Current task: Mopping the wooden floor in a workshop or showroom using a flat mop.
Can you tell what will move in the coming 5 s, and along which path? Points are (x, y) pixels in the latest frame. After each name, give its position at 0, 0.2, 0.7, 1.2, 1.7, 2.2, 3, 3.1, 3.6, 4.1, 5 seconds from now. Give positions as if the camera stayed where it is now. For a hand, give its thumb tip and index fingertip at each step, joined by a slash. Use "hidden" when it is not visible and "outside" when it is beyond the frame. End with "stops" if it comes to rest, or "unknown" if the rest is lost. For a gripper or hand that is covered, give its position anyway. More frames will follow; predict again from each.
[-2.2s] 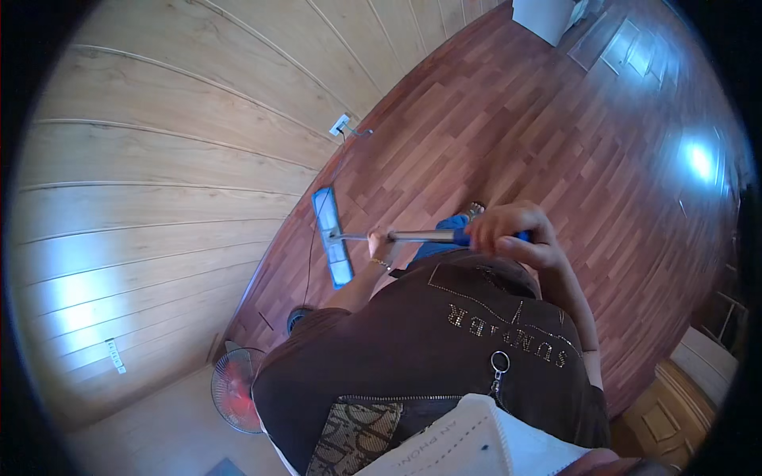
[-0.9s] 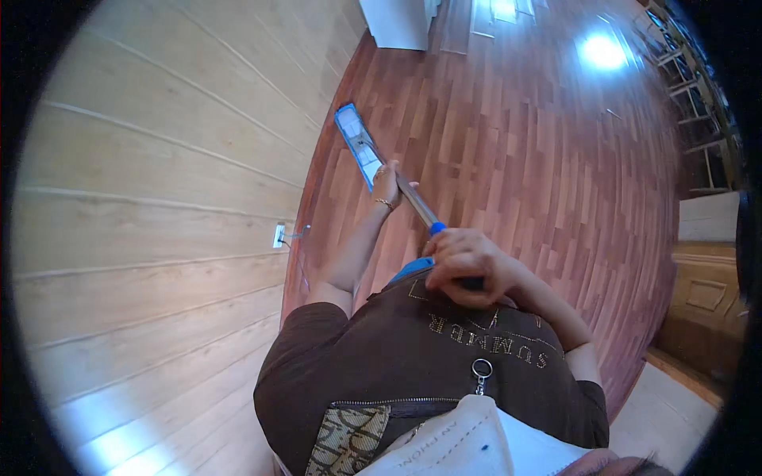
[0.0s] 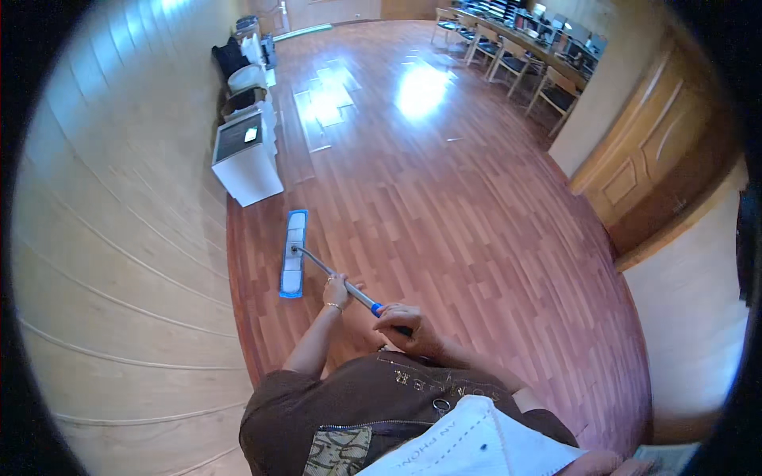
blue flat mop with metal handle: (295, 249) (326, 246) (407, 325) (432, 359) (409, 331) (421, 346) (437, 475) outside outside (476, 475) (382, 335)
left hand: (349, 275)/(348, 278) (385, 292)/(372, 286) (440, 356)/(436, 350) (395, 378)/(419, 355) (222, 380)/(212, 360) (190, 343)/(198, 325) (344, 402)/(371, 400) (356, 407)/(381, 406) (337, 416)/(362, 421) (378, 442)/(392, 448) (272, 454)/outside
right hand: (381, 332)/(378, 328) (412, 341)/(408, 338) outside/(469, 469) (384, 438)/(397, 417) (322, 330)/(326, 324) (340, 327)/(341, 324) (406, 410)/(410, 410) (407, 416)/(403, 423) (389, 429)/(392, 433) (450, 438)/(452, 440) (339, 341)/(349, 332)

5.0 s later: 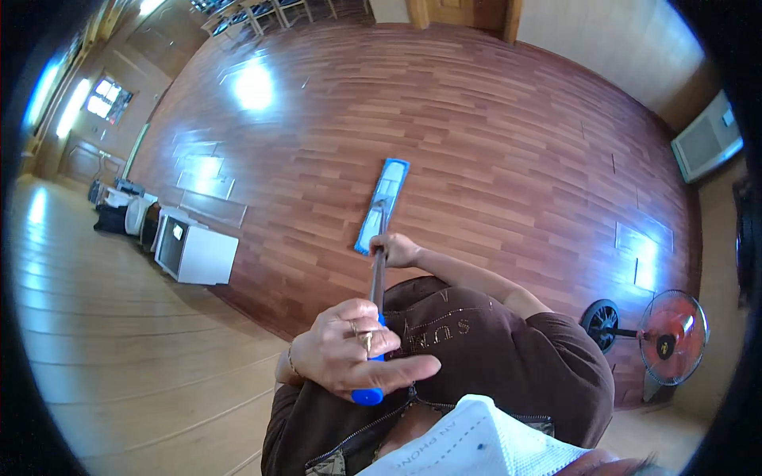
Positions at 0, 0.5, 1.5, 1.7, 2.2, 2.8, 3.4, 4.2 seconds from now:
blue flat mop with metal handle: (382, 205) (392, 209) (557, 189) (580, 194) (597, 194) (612, 172) (583, 122) (537, 99)
left hand: (409, 368)/(434, 365) (366, 381)/(362, 374) (422, 282)/(433, 260) (457, 241)/(468, 220) (502, 182)/(508, 172) (539, 157)/(543, 153) (572, 136)/(569, 121) (552, 175)/(547, 172)
right hand: (375, 266)/(373, 253) (369, 272)/(373, 264) (483, 217)/(487, 213) (508, 213)/(512, 208) (532, 203)/(541, 203) (555, 194)/(559, 186) (535, 164)/(536, 157) (632, 151)/(641, 145)

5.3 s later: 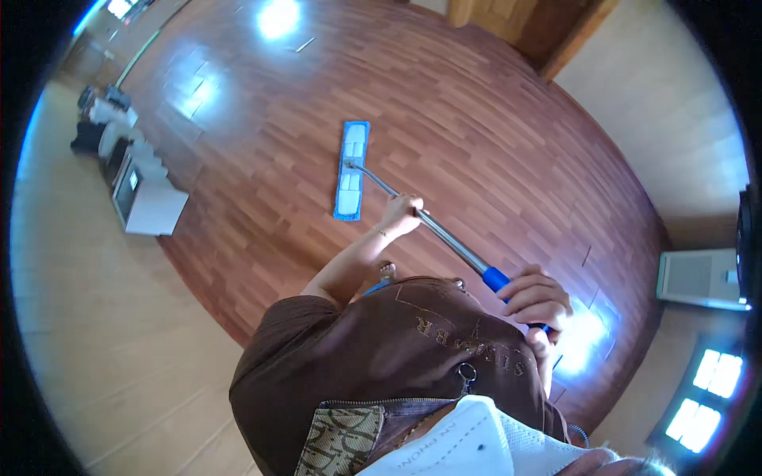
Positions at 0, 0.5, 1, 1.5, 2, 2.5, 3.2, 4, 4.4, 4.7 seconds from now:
blue flat mop with metal handle: (352, 165) (269, 214) (270, 230) (356, 162) (508, 246) (523, 333) (424, 253) (266, 325) (246, 344) (263, 333)
left hand: (426, 212)/(413, 212) (343, 228)/(334, 234) (343, 247)/(335, 253) (418, 227)/(407, 227) (486, 321)/(480, 315) (475, 406)/(481, 406) (468, 327)/(456, 323) (356, 321)/(344, 331) (325, 332)/(318, 336) (343, 329)/(334, 335)
right hand: (529, 340)/(518, 318) (436, 293)/(439, 295) (459, 288)/(462, 293) (559, 311)/(550, 313) outside/(479, 472) outside outside outside/(465, 457) (433, 432)/(422, 423) (443, 435)/(444, 430)

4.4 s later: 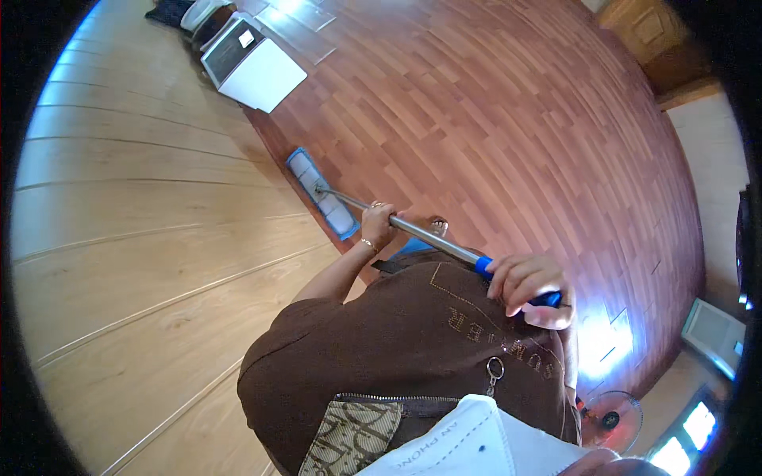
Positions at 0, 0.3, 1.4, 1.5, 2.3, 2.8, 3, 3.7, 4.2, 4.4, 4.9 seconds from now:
blue flat mop with metal handle: (321, 190) (346, 181) (496, 148) (485, 133) (329, 128) (300, 177) (304, 175) (407, 62) (463, 64) (481, 90) (505, 109)
left hand: (403, 214)/(394, 218) (424, 216)/(412, 220) (531, 245)/(526, 239) (529, 221)/(523, 218) (405, 158)/(392, 159) (383, 174)/(375, 179) (387, 173)/(378, 177) (457, 139)/(442, 103) (449, 147)/(451, 133) (433, 182)/(435, 164) (401, 285)/(390, 259)
right hand: (528, 326)/(515, 313) (532, 337)/(532, 334) (528, 435)/(549, 412) (545, 407)/(561, 380) (473, 245)/(475, 238) (463, 249)/(462, 243) (469, 251)/(470, 246) (445, 186)/(443, 178) (438, 214)/(442, 139) (425, 167)/(428, 126) (429, 156)/(431, 151)

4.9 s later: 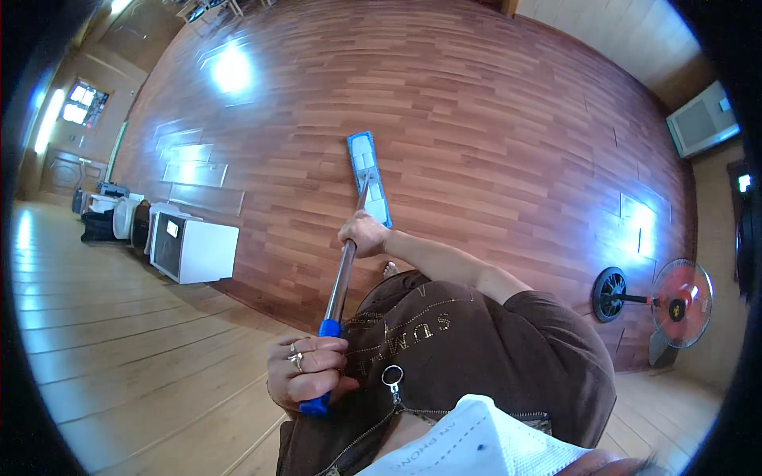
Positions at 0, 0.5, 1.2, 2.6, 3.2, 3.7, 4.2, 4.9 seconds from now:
blue flat mop with metal handle: (368, 178) (465, 156) (563, 257) (564, 173) (413, 133) (368, 162) (467, 111) (586, 200)
left hand: (362, 385)/(334, 376) (342, 340)/(321, 317) (419, 270)/(426, 251) (470, 262)/(472, 249) (393, 340)/(380, 333) (379, 392)/(359, 384) (405, 305)/(394, 289) (474, 247)/(481, 234)
right hand: (354, 250)/(353, 245) (403, 217)/(404, 212) (490, 255)/(496, 253) (506, 204)/(508, 203) (379, 210)/(384, 202) (346, 246)/(349, 240) (415, 181)/(419, 176) (521, 208)/(528, 212)

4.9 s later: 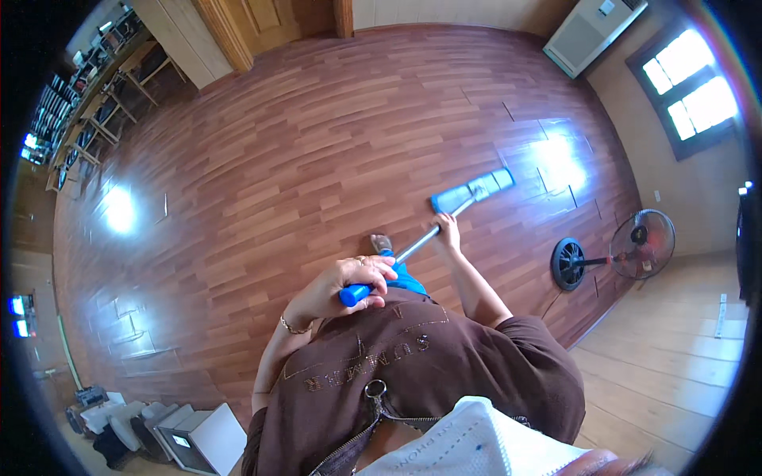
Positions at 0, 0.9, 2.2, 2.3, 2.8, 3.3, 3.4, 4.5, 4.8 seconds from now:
blue flat mop with metal handle: (475, 190) (392, 172) (257, 450) (263, 454) (221, 395) (183, 258) (196, 211) (456, 168) (472, 224)
left hand: (384, 305)/(384, 292) (342, 341)/(333, 331) outside outside outside (276, 368)/(260, 373) (276, 342)/(260, 343) (368, 299)/(360, 280) (355, 343)/(363, 329)
right hand: (425, 225)/(433, 225) (369, 222)/(376, 216) (334, 450)/(331, 452) (342, 452)/(341, 455) (289, 416)/(291, 411) (242, 302)/(240, 301) (252, 273)/(250, 265) (397, 218)/(411, 217) (404, 243)/(417, 248)

